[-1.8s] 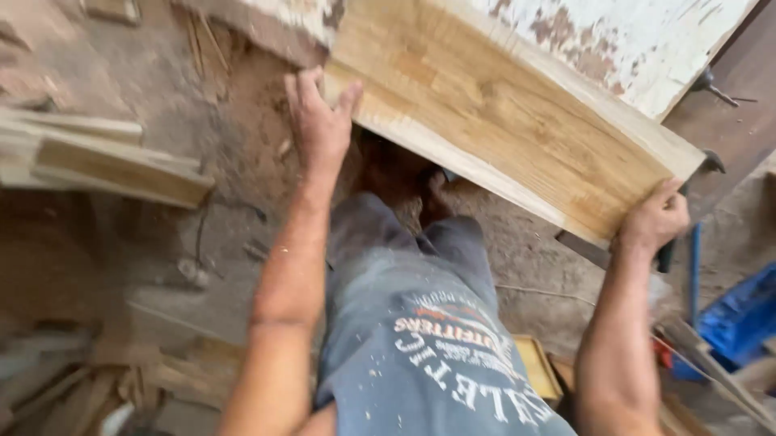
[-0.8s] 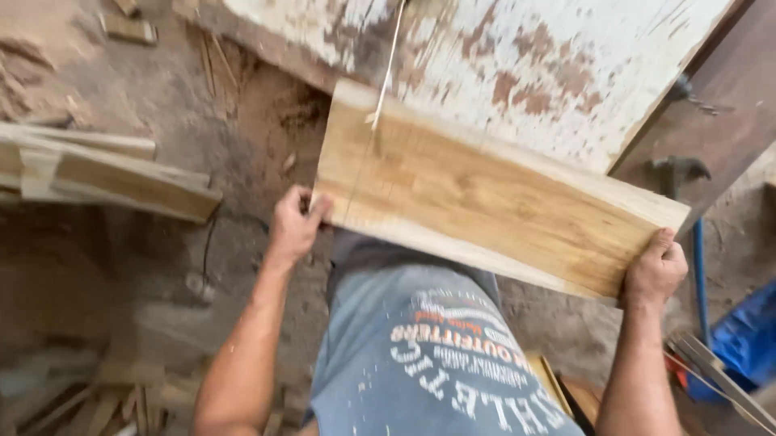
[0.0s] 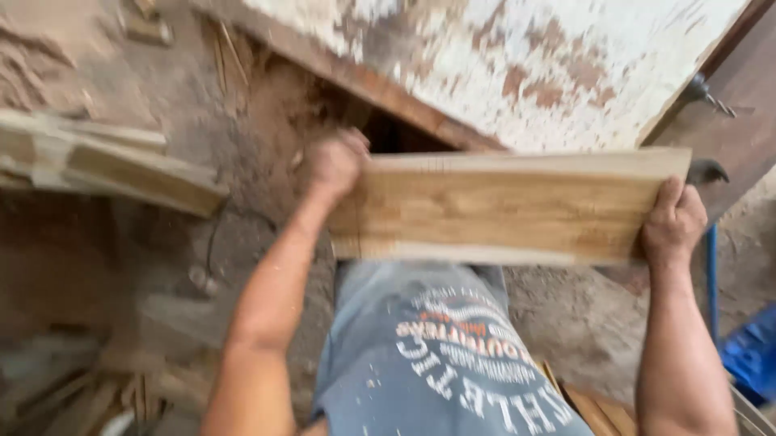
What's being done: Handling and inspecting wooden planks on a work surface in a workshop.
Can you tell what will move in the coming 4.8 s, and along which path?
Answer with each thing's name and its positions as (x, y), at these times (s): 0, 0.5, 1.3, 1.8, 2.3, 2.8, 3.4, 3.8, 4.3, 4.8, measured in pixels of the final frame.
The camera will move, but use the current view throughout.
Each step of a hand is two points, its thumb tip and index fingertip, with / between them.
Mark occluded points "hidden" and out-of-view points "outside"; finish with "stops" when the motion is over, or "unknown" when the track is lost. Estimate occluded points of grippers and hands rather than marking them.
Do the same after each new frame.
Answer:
wide wooden plank: (503, 206) (521, 143) (528, 99) (527, 86) (528, 73) (528, 78) (538, 83) (540, 76) (543, 76) (556, 82)
left hand: (355, 131)/(344, 141) (359, 135)/(339, 109) (477, 159)/(473, 119) (478, 145)/(475, 108) (480, 142)/(476, 103) (479, 137)/(477, 100) (482, 134)/(478, 99) (482, 129)/(478, 92) (487, 124)/(485, 87) (488, 124)/(485, 85)
right hand: (671, 185)/(663, 207) (688, 183)/(665, 193) (704, 175)/(675, 176) (713, 152)/(682, 166) (712, 157)/(679, 161) (709, 160)/(677, 162) (708, 157)/(678, 163) (710, 153)/(679, 161) stops

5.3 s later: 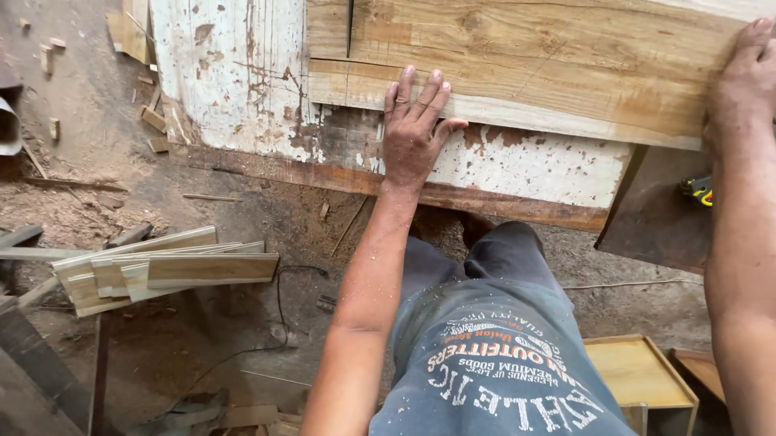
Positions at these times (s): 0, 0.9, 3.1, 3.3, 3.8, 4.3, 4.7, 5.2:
wide wooden plank: (533, 58) (543, 37) (556, 204) (560, 213) (503, 187) (463, 239) (446, 329) (386, 234)
rectangular wood offcut: hidden (330, 19) hidden outside hidden hidden hidden hidden
small square wood offcut: hidden (331, 55) (331, 55) (331, 55) (263, 122) (39, 362) hidden hidden
left hand: (466, 125)/(449, 84) (469, 98)/(451, 63) unknown
right hand: (762, 34)/(741, 25) (759, 15)/outside (616, 331)/(604, 324) (617, 337)/(605, 324) (547, 324)/(536, 307) (508, 345)/(519, 294) (550, 408)/(531, 338) (437, 276)/(451, 236)

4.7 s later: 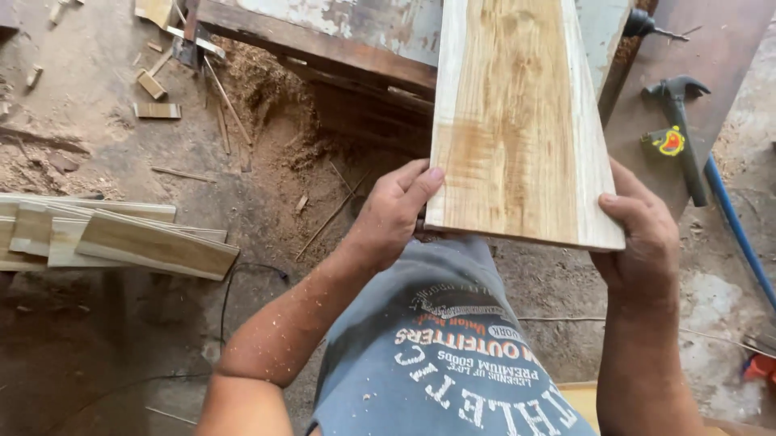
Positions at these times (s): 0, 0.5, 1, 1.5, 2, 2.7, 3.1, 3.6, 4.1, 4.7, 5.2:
wide wooden plank: (515, 103) (429, 105) (418, 98) (425, 87) (425, 83) (428, 74) (428, 70) (432, 66) (431, 54) (435, 38) (438, 23)
left hand: (435, 170)/(457, 172) (356, 206)/(367, 205) (345, 201)/(333, 173) (349, 195)/(337, 167) (349, 192)/(338, 167) (351, 181)/(340, 155) (353, 175)/(342, 151) (353, 168)/(342, 144) (354, 160)/(343, 136) (362, 145)/(352, 121) (365, 130)/(353, 106)
right hand: (608, 197)/(585, 148) (472, 152)/(486, 124) (445, 161)/(472, 131) (451, 157)/(477, 126) (450, 153)/(478, 123) (454, 144)/(481, 114) (455, 138)/(481, 108) (456, 133)/(482, 101) (457, 125)/(482, 94) (463, 109)/(489, 80) (464, 96)/(487, 68)

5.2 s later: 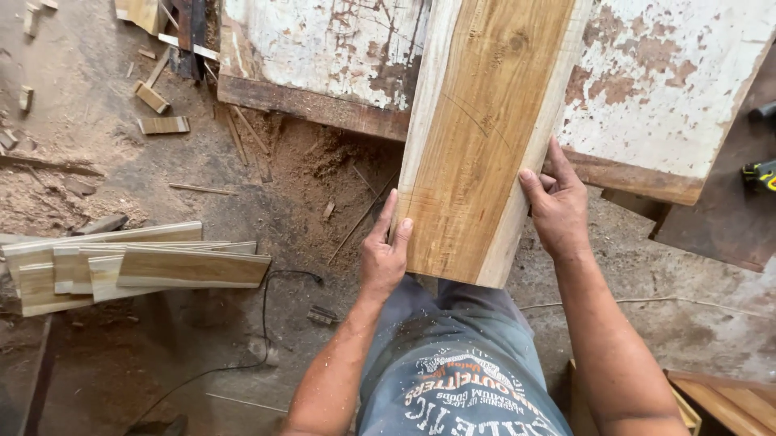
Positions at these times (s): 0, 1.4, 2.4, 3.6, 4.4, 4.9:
wide wooden plank: (491, 91) (507, 68) (500, 63) (499, 62) (502, 29) (511, 8)
left hand: (408, 221)/(392, 190) (426, 173)/(413, 140) (411, 197)/(399, 150) (416, 167)/(419, 119) (428, 117)/(428, 67) (432, 98)/(430, 52)
right hand: (522, 175)/(550, 135) (474, 246)/(515, 166) (480, 222)/(517, 137) (489, 188)/(529, 95) (504, 137)/(545, 38) (505, 123)/(548, 19)

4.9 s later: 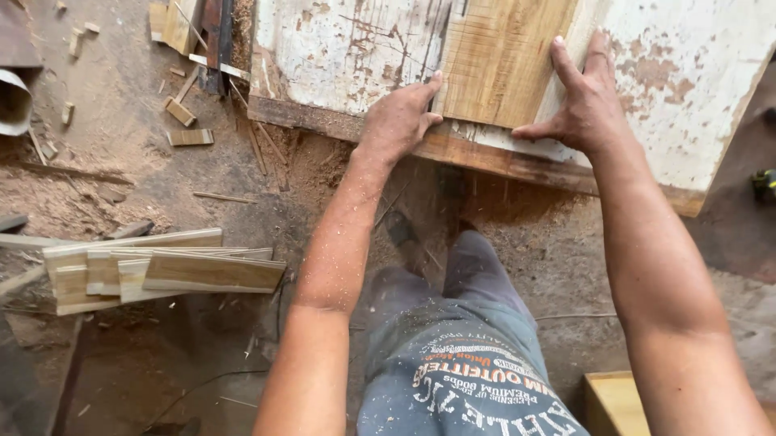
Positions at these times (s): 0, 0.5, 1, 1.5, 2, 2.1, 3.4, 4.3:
wide wooden plank: (515, 34) (520, 15) (500, 36) (501, 114) (504, 145) (507, 148) (500, 108) (503, 91)
left hand: (441, 121)/(437, 78) (441, 128)/(437, 80) (423, 163)/(405, 126) (417, 266)/(403, 233) (416, 299)/(403, 266) (416, 298)/(404, 265) (419, 223)/(405, 188) (426, 185)/(412, 151)
right hand: (513, 143)/(552, 42) (496, 142)/(537, 51) (471, 179)/(506, 102) (458, 276)/(490, 218) (458, 308)/(489, 256) (459, 305)/(491, 254) (466, 232)/(499, 170) (474, 197)/(508, 130)

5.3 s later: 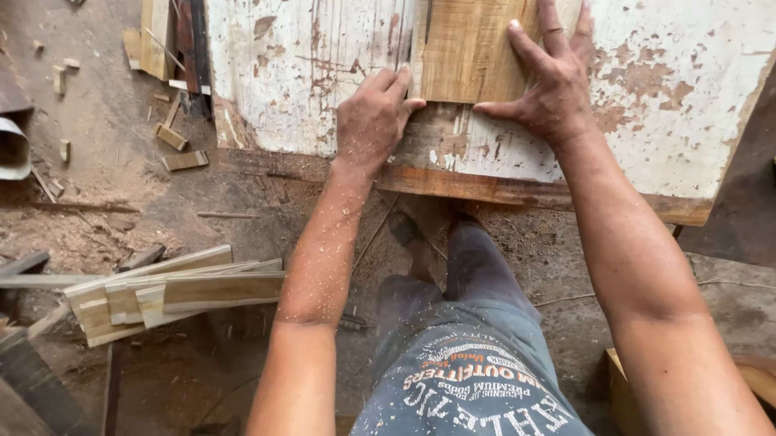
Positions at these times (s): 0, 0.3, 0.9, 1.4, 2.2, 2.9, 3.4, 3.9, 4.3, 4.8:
wide wooden plank: (491, 27) (502, 17) outside (574, 30) (599, 162) (578, 156) (575, 152) stops
left hand: (421, 106)/(402, 74) (364, 174)/(338, 156) (371, 316)/(354, 317) (387, 307)/(376, 299) (522, 220)/(543, 185) (544, 241)/(520, 180) (544, 239)/(518, 176) stops
right hand: (481, 114)/(512, 36) (483, 105)/(514, 17) (487, 38)/outside (530, 163)/(574, 102) outside outside outside stops

